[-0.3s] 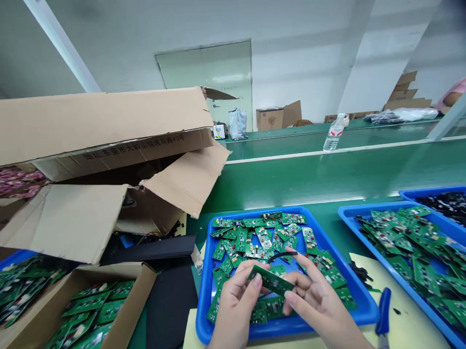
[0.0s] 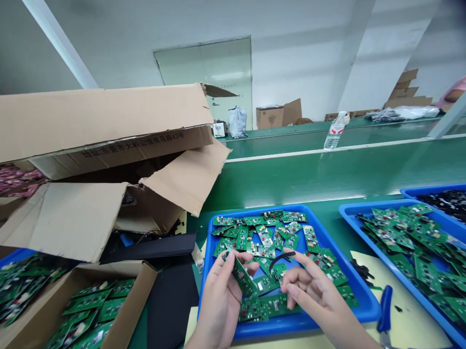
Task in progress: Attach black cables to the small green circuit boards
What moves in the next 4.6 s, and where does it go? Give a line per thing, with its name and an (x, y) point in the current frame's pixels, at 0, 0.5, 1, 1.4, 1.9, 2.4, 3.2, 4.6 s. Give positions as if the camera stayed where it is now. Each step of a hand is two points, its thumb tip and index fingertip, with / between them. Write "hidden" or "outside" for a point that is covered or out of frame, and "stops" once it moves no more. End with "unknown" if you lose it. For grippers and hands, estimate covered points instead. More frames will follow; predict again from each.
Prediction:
small green circuit board: (243, 277) (254, 285) (248, 289) (243, 286) (259, 295) (264, 296) (271, 306) (275, 311)
thin black strip: (280, 257) (278, 274) (277, 277) (272, 277) (287, 285) (287, 286) (291, 323) (298, 330)
left hand: (239, 251)/(240, 255) (275, 282)/(265, 270) (272, 286)/(261, 278) (266, 283)/(255, 277) (284, 298)/(274, 286) (288, 301)/(279, 291) (290, 298)/(293, 293) (293, 297)/(295, 315)
right hand: (290, 281)/(285, 255) (286, 300)/(272, 271) (289, 288)/(272, 272) (290, 280)/(278, 268) (282, 298)/(279, 314) (284, 294)/(287, 311) (288, 304)/(293, 321) (289, 304)/(299, 328)

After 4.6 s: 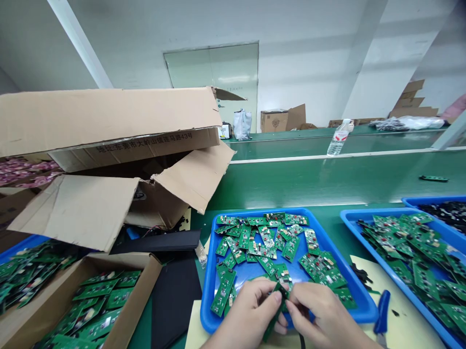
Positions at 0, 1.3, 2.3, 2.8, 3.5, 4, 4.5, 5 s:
small green circuit board: (276, 305) (275, 304) (277, 306) (276, 301) (279, 299) (283, 297) (286, 291) (287, 290)
thin black strip: (297, 325) (305, 314) (293, 288) (290, 272) (291, 275) (290, 280) (295, 275) (295, 275)
left hand: (294, 291)/(295, 310) (284, 281)/(286, 304) (289, 285)/(287, 315) (284, 281)/(284, 310) (285, 283)/(284, 312) (287, 285)/(286, 319) (291, 290)/(301, 300) (294, 296)/(296, 282)
right hand: (289, 301)/(298, 324) (291, 292)/(299, 307) (296, 287)/(299, 297) (314, 277)/(307, 260) (293, 295)/(288, 297) (294, 291)/(293, 303) (297, 285)/(296, 298) (296, 286)/(297, 302)

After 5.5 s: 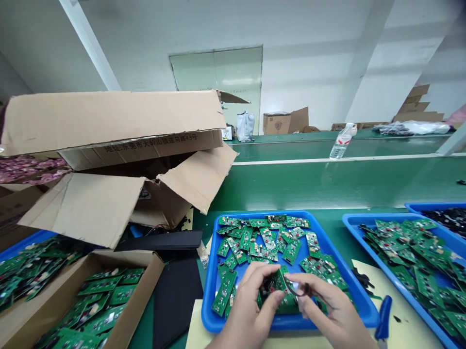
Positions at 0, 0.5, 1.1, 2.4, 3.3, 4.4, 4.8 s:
small green circuit board: (277, 285) (284, 289) (290, 296) (283, 305) (281, 308) (291, 298) (290, 295)
thin black strip: (291, 288) (295, 303) (301, 311) (294, 286) (293, 282) (302, 278) (301, 284)
left hand: (281, 294)/(284, 271) (281, 297)/(287, 274) (298, 316)/(297, 287) (291, 306)/(298, 285) (291, 305)/(299, 291) (297, 314)/(299, 292) (295, 309)/(295, 288)
right hand: (297, 292)/(286, 289) (293, 301)/(300, 324) (293, 297)/(300, 316) (299, 281)/(297, 289) (305, 286)/(299, 272) (299, 287)/(300, 303) (301, 293)/(301, 305)

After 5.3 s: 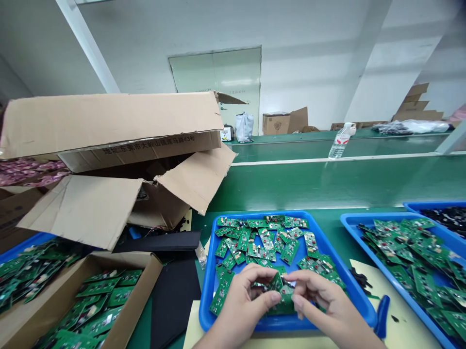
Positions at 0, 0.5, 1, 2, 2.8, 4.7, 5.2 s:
small green circuit board: (276, 287) (282, 292) (284, 292) (285, 297) (284, 308) hidden hidden
thin black strip: (287, 282) (290, 295) (290, 294) (292, 303) (288, 293) hidden hidden
left hand: (286, 300)/(282, 279) (285, 302)/(285, 280) (293, 307)/(290, 285) (296, 316)/(290, 291) (292, 307)/(293, 283) unknown
right hand: (292, 293)/(283, 284) (289, 297)/(295, 309) (286, 297)/(295, 311) (289, 303)/(300, 317) (285, 297)/(294, 310) unknown

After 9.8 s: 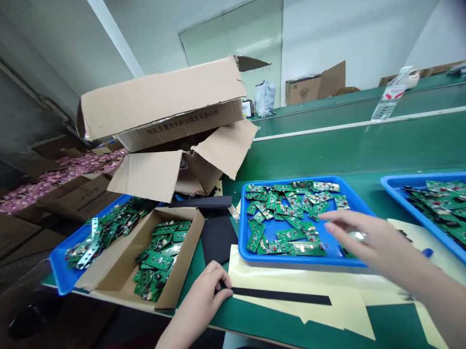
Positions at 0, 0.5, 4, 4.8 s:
thin black strip: (280, 295) (280, 295) outside (349, 207)
left hand: (227, 291)/(230, 293) (226, 290)/(228, 297) (276, 201)/(277, 180) (287, 215)/(287, 210)
right hand: (326, 228)/(316, 224) (237, 288)/(236, 293) (444, 228)/(445, 216) (348, 220)/(344, 207)

